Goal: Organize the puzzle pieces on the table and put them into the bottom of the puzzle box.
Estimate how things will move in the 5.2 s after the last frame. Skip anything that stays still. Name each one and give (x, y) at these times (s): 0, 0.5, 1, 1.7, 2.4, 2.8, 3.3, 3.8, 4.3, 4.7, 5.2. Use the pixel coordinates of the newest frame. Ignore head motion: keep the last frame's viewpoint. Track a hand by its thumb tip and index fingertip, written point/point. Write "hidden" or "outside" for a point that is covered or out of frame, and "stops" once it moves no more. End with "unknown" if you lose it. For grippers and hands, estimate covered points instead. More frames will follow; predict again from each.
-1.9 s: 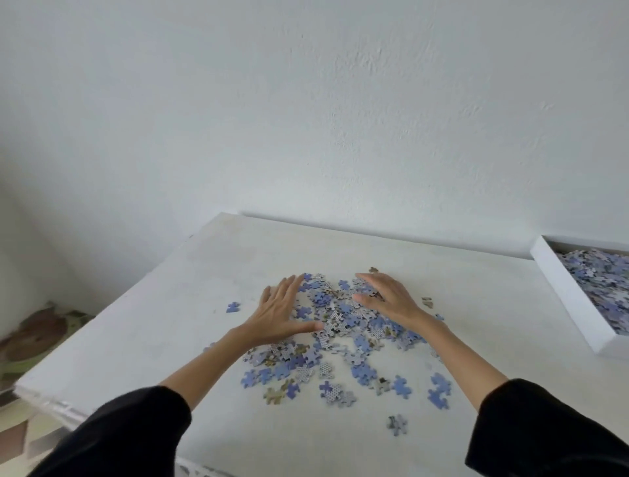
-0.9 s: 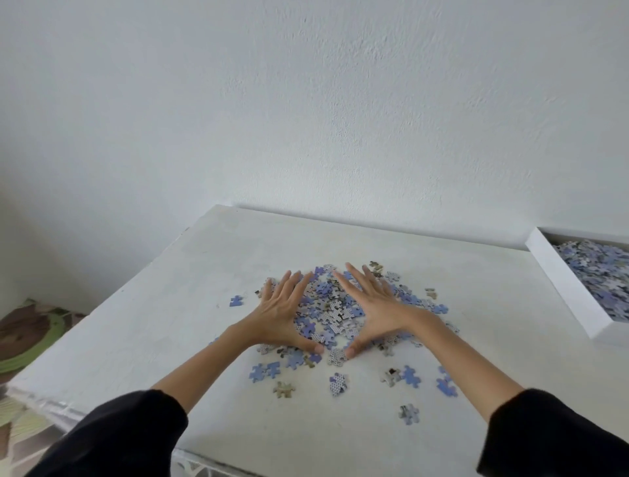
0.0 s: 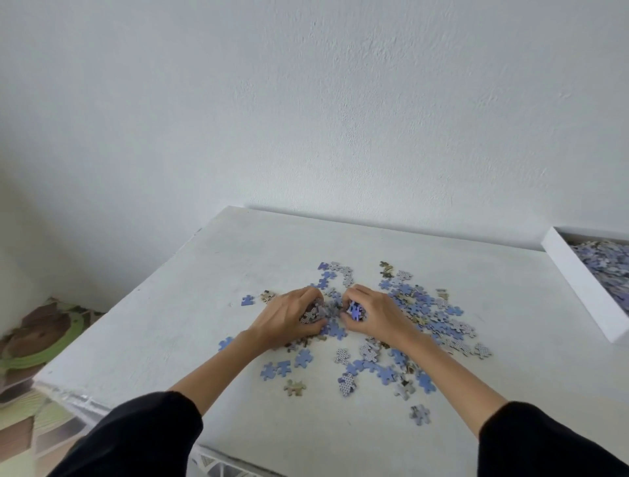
pile of loose puzzle pieces: (378, 329) (378, 329) (378, 329) (378, 329) (378, 329) (378, 329) (378, 329) (378, 329) (378, 329) (378, 329) (353, 334)
handful of puzzle pieces: (313, 313) (332, 293) (420, 278) outside hidden hidden hidden hidden hidden hidden hidden
handful of puzzle pieces: (355, 311) (396, 289) (489, 275) outside hidden hidden hidden hidden hidden hidden hidden
left hand: (327, 317)/(315, 305) (345, 296)/(346, 293) (434, 281)/(445, 271) outside outside outside outside outside/(619, 234) (567, 234)/(565, 223) (443, 236)/(445, 226) (255, 296)/(253, 277)
right hand: (338, 316)/(343, 310) (377, 293)/(375, 288) (463, 278)/(464, 273) outside outside outside outside outside (598, 237)/(587, 222) (479, 248)/(473, 231) (392, 302)/(395, 285)

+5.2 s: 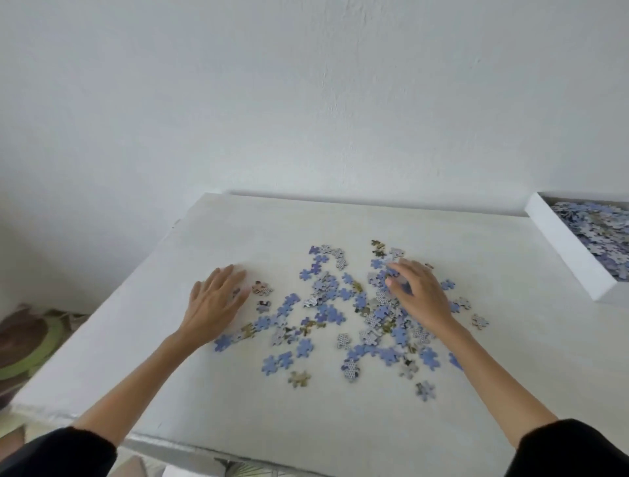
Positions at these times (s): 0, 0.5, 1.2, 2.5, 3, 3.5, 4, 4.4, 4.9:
pile of loose puzzle pieces: (349, 315) (361, 318) (361, 323) (359, 306) (362, 321) (361, 324) (361, 313) (370, 319) (370, 319)
handful of puzzle pieces: hidden hidden hidden hidden hidden hidden (337, 323) (334, 298) (367, 272)
handful of puzzle pieces: hidden hidden hidden hidden hidden hidden (390, 327) (407, 298) (440, 270)
left hand: (247, 287)/(242, 268) (318, 258)/(310, 243) (319, 282)/(323, 266) (353, 355)/(338, 264) (350, 356)/(344, 276) (359, 368)/(352, 287) (354, 334)/(351, 315) (352, 302)/(357, 281) (385, 271)/(392, 275)
right hand: (386, 280)/(388, 262) (382, 243)/(383, 232) (445, 277)/(443, 263) (378, 336)/(377, 268) (367, 313)/(354, 276) (370, 354)/(367, 296) (377, 333)/(376, 325) (391, 299)/(382, 281) (422, 270)/(414, 267)

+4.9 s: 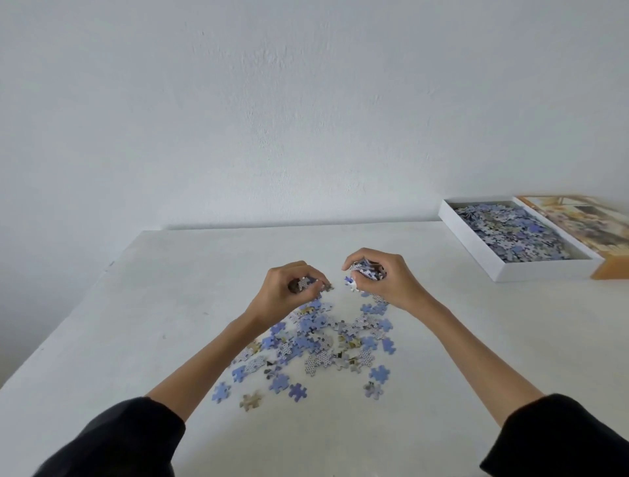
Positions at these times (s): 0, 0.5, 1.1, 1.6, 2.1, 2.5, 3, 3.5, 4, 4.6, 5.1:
pile of loose puzzle pieces: (314, 344) (314, 344) (314, 344) (314, 344) (314, 344) (314, 344) (314, 344) (317, 334) (319, 336) (312, 328) (314, 328)
handful of puzzle pieces: (305, 284) (403, 237) (497, 208) hidden hidden hidden hidden hidden hidden hidden hidden
handful of puzzle pieces: (366, 272) (465, 229) (541, 192) hidden hidden hidden hidden hidden hidden hidden hidden
left hand: (321, 281)/(327, 283) (418, 234)/(423, 236) (511, 204)/(514, 207) (509, 217)/(497, 214) (500, 214)/(492, 208) (453, 224)/(451, 219) (297, 299)/(296, 292) (301, 327)/(277, 301) (278, 417)/(270, 327) (289, 293)/(278, 272) (293, 328)/(288, 294)
right hand: (352, 275)/(344, 274) (450, 231)/(445, 227) (529, 195)/(526, 190) (520, 217)/(511, 214) (515, 217)/(500, 212) (473, 214)/(461, 204) (367, 289)/(361, 269) (330, 305)/(326, 280) (370, 412)/(361, 321) (326, 304)/(324, 284) (340, 312)/(335, 283)

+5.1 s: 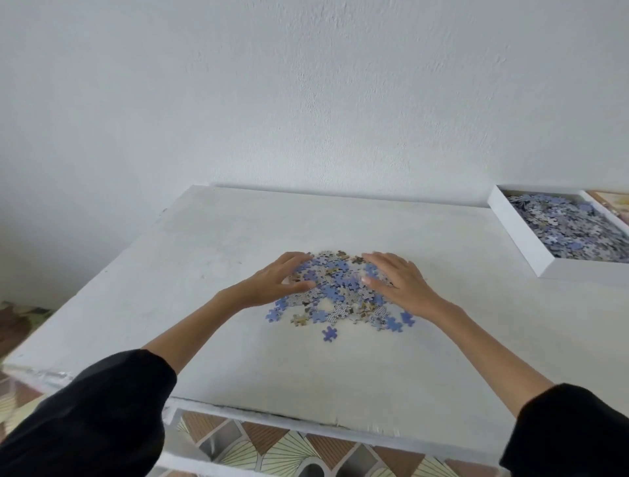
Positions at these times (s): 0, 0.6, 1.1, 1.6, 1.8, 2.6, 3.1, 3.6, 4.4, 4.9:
pile of loose puzzle pieces: (337, 290) (338, 285) (336, 286) (338, 288) (349, 275) stops
handful of puzzle pieces: hidden hidden (315, 291) (314, 298) (315, 295) (417, 238) (535, 209) (585, 223) hidden hidden
handful of puzzle pieces: hidden hidden (354, 288) (364, 287) (372, 281) (487, 239) (611, 196) (608, 195) hidden hidden
left hand: (317, 284)/(316, 255) (333, 329)/(326, 248) (336, 314)/(328, 277) (335, 303)/(315, 288) (329, 295)/(322, 286) (447, 242)/(447, 229) (566, 211)/(566, 209) (620, 235)/(593, 228) (582, 228)/(574, 217) (573, 223)/(565, 216)
right hand: (364, 277)/(363, 252) (346, 325)/(341, 250) (342, 301)/(339, 278) (350, 291)/(353, 284) (359, 281)/(353, 275) (466, 238)/(461, 235) (585, 198)/(580, 193) (584, 190)/(580, 199) (586, 210)/(577, 206) (586, 210)/(577, 201)

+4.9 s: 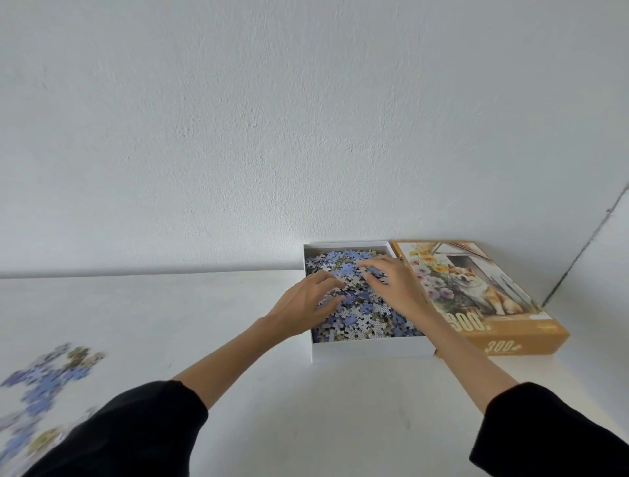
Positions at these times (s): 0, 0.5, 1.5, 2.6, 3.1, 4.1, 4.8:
pile of loose puzzle pieces: (44, 393) (44, 393) (50, 450) (49, 438) (68, 422) (71, 415) (71, 415)
handful of puzzle pieces: hidden hidden hidden hidden outside (70, 372) (319, 281)
handful of puzzle pieces: hidden hidden hidden hidden (76, 440) (145, 364) (362, 260)
left hand: (341, 294)/(342, 283) (202, 308)/(213, 298) outside outside/(32, 385) (14, 457)/(30, 434) (100, 368)/(105, 363) (339, 281)/(342, 281)
right hand: (364, 273)/(357, 263) (236, 301)/(225, 288) (1, 403)/(22, 372) outside/(50, 395) (47, 454)/(73, 432) (137, 365)/(113, 361) (346, 260)/(339, 252)

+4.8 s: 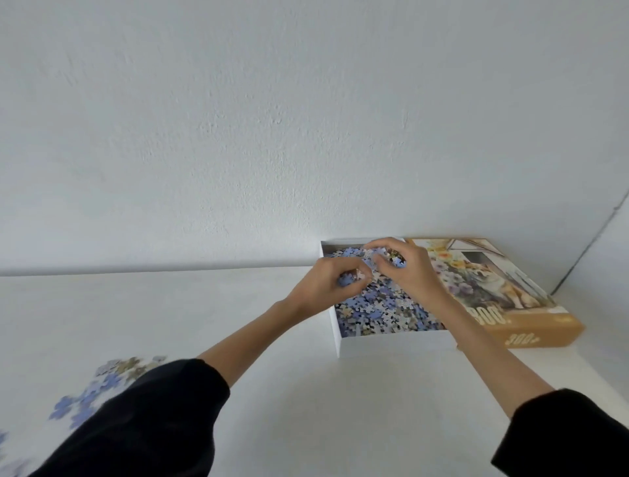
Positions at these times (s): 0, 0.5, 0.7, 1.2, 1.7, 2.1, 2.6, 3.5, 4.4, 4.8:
pile of loose puzzle pieces: (98, 391) (98, 391) (98, 391) (98, 391) (98, 391) (99, 421) (125, 421) (139, 416) (147, 434) (147, 434)
handful of puzzle pieces: hidden hidden hidden hidden hidden hidden hidden (66, 440) (118, 362) (266, 303)
handful of puzzle pieces: hidden hidden hidden hidden hidden hidden hidden (122, 421) (204, 332) (331, 274)
left hand: (368, 278)/(371, 279) (384, 272)/(384, 286) (372, 271)/(378, 283) (266, 307)/(273, 314) outside/(28, 427) outside/(14, 399) (64, 476)/(55, 383) (88, 448)/(83, 418) (146, 350)/(153, 347) (286, 297)/(286, 297)
right hand: (373, 257)/(366, 250) (395, 254)/(387, 259) (383, 254)/(374, 258) (278, 270)/(271, 277) outside/(84, 399) outside/(111, 374) (63, 409)/(89, 378) (102, 423)/(121, 416) (181, 332)/(176, 337) (310, 273)/(306, 271)

